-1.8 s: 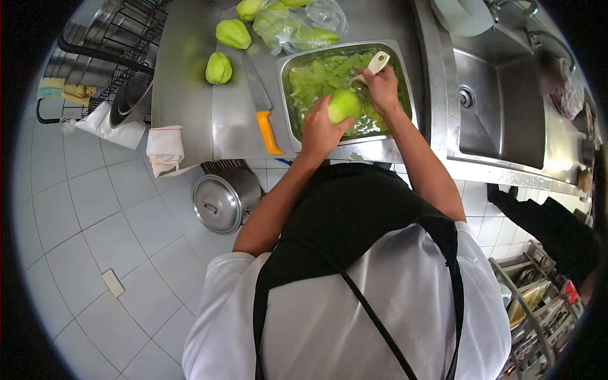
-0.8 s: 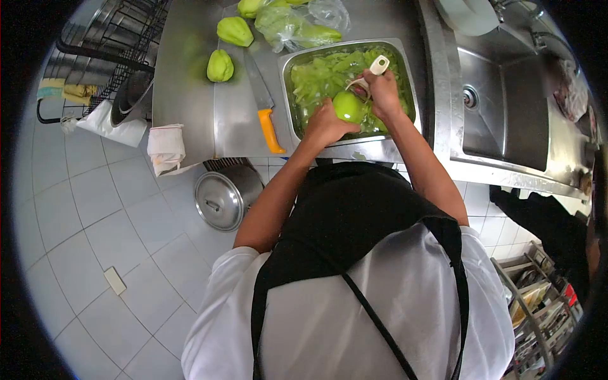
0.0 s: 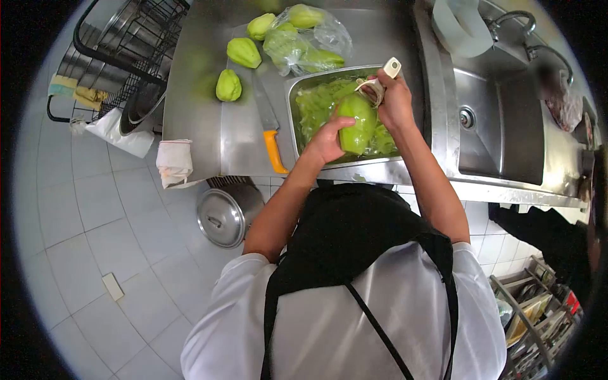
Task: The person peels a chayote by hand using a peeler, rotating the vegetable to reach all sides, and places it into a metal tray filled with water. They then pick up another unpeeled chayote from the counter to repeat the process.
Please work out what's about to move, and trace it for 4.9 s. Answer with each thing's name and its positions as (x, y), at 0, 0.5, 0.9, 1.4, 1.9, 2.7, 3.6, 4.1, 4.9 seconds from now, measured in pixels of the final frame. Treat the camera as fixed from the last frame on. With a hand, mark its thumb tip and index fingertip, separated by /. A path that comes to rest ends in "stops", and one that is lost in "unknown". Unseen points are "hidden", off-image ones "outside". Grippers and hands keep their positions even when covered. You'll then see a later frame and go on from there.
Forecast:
large green chayote: (355, 123) (358, 127) (359, 132) (346, 132) (350, 100) (359, 125) (355, 116) (358, 111) (357, 120)
white Y-shaped peeler: (382, 79) (376, 80) (368, 87) (360, 85) (374, 69) (381, 96) (382, 84) (378, 94) (373, 99)
left hand: (351, 119)/(359, 107) (367, 127)/(363, 103) (370, 125)/(366, 106) (356, 133)/(350, 118) (359, 120)/(353, 111) (346, 102)/(366, 111) (333, 95)/(361, 93) (334, 90)/(359, 86) (337, 97)/(364, 94)
right hand: (381, 69)/(378, 70) (371, 75)/(374, 71) (361, 84)/(370, 74) (354, 83)/(360, 82) (369, 63)/(376, 60) (376, 88)/(373, 88) (380, 79)/(379, 77) (373, 90)/(380, 83) (367, 96)/(375, 85)

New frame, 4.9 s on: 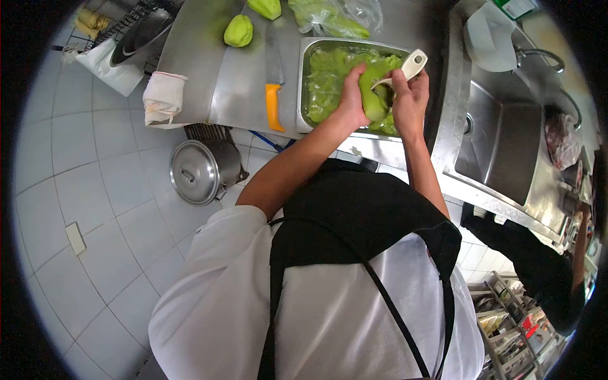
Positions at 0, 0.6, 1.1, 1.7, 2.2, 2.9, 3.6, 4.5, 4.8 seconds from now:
large green chayote: (375, 91) (370, 99) (372, 102) (358, 98) (366, 106) (362, 109) (360, 91) (359, 72) (362, 83)
white Y-shaped peeler: (401, 75) (395, 59) (396, 60) (410, 54) (395, 61) (392, 60) (414, 65) (387, 66) (390, 64)
left hand: (361, 64)/(388, 69) (361, 71)/(379, 75) (370, 92)/(382, 88) (361, 96)/(364, 77) (374, 96)/(378, 83) (368, 118)/(367, 89) (354, 78)/(366, 73) (346, 50)/(365, 53) (352, 60)/(368, 62)
right hand: (397, 70)/(405, 63) (392, 52)/(397, 52) (394, 53)/(393, 56) (402, 51)/(414, 47) (391, 57)/(396, 52) (384, 58)/(395, 56) (415, 54)/(418, 53) (387, 56)/(390, 54) (386, 59)/(391, 55)

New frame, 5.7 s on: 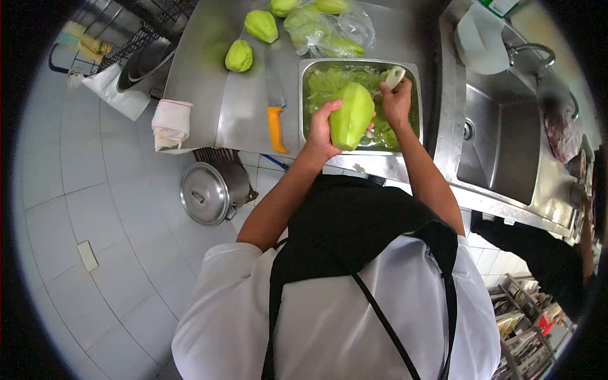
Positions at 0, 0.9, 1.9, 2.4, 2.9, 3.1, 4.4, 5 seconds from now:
large green chayote: (351, 116) (355, 108) (351, 101) (355, 101) (357, 114) (355, 114) (357, 85) (372, 89)
white Y-shaped peeler: (389, 83) (375, 82) (385, 93) (383, 96) (386, 83) (380, 69) (402, 77) (405, 103)
left hand: (337, 99)/(361, 96) (341, 85)/(363, 87) (331, 80)/(356, 79) (341, 79)/(361, 81) (348, 89)/(368, 90) (345, 96)/(359, 94) (342, 107)/(345, 93) (359, 105)/(380, 76)
right hand: (381, 82)/(395, 77) (369, 80)/(379, 68) (384, 85)/(387, 80) (383, 87)/(387, 80) (384, 74)/(388, 70) (375, 60)/(377, 61) (396, 71)/(405, 69) (401, 98)/(406, 97)

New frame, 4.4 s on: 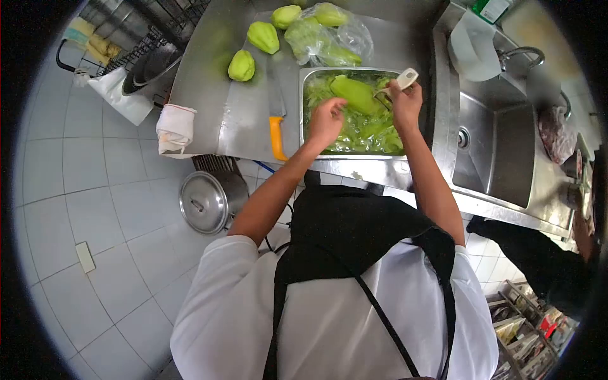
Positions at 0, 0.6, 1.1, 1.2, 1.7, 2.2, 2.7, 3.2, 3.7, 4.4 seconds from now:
large green chayote: (355, 95) (370, 99) (377, 102) (378, 102) (374, 89) (382, 111) (376, 110) (365, 115) (365, 126) (357, 128)
white Y-shaped peeler: (398, 86) (402, 112) (395, 119) (395, 118) (420, 102) (425, 82) (414, 89) (400, 97) (409, 93) (400, 91)
left hand: (342, 116)/(345, 102) (357, 114)/(378, 86) (366, 80)/(383, 85) (364, 80)/(380, 83) (360, 69)/(379, 70) (380, 97)/(382, 86) (387, 106)/(381, 93) (374, 102)/(372, 94) (371, 123)/(367, 108) (365, 126)/(362, 109)
right hand: (393, 80)/(401, 78) (398, 107)/(403, 105) (395, 104)/(388, 104) (396, 102)/(389, 102) (419, 95)/(422, 91) (421, 75)/(428, 72) (409, 80)/(413, 76) (385, 104)/(394, 83) (401, 89)/(409, 86) (405, 76)/(401, 76)

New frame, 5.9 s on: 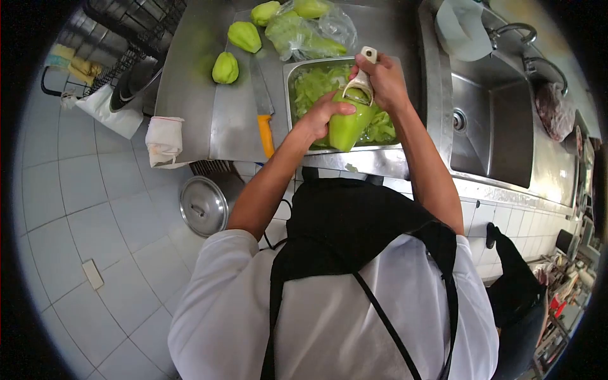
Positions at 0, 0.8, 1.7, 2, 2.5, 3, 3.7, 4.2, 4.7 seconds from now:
large green chayote: (350, 120) (345, 120) (350, 121) (340, 111) (341, 98) (342, 97) (352, 114) (332, 107) (339, 99)
white Y-shaped peeler: (362, 74) (376, 79) (374, 77) (391, 73) (367, 87) (365, 90) (372, 68) (370, 79) (359, 87)
left hand: (352, 107)/(359, 95) (350, 110)/(349, 96) (359, 117)/(359, 98) (328, 84)/(343, 86) (320, 74)/(344, 76) (323, 77)/(346, 77) (333, 86)/(357, 89) (308, 85)/(334, 86) (317, 82)/(343, 78)
right hand: (356, 54)/(357, 55) (377, 72)/(383, 67) (372, 77)/(380, 71) (394, 58)/(394, 60) (371, 67)/(368, 67) (369, 68)/(366, 68) (371, 55)/(370, 56) (362, 78)/(368, 75) (363, 65)/(361, 66)

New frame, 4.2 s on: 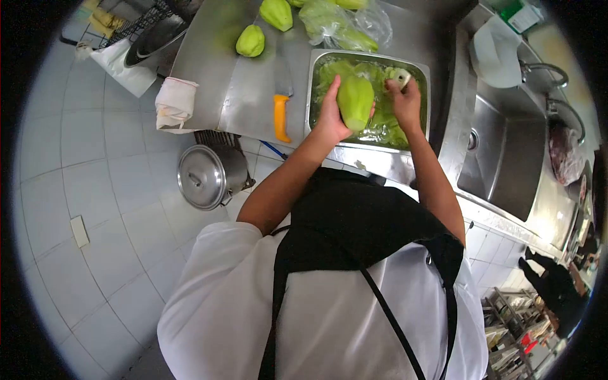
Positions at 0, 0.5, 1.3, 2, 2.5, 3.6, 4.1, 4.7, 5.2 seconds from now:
large green chayote: (355, 102) (364, 95) (351, 90) (360, 96) (363, 93) (374, 88) (377, 83) (406, 89) (401, 91)
white Y-shaped peeler: (398, 82) (391, 88) (385, 88) (381, 93) (383, 84) (402, 69) (398, 83) (433, 107) (439, 114)
left hand: (337, 75)/(362, 82) (347, 74)/(373, 75) (331, 69)/(356, 68) (345, 71)/(369, 75) (349, 66)/(376, 72) (373, 90)/(373, 65) (365, 100)/(359, 76) (398, 109)/(414, 77) (382, 102)/(377, 75)
right hand: (391, 79)/(397, 77) (399, 67)/(396, 68) (394, 67)/(391, 68) (383, 70)/(381, 72) (382, 61)/(382, 61) (406, 48)/(405, 51) (398, 73)/(400, 74) (436, 89)/(438, 93) (442, 99)/(446, 99)

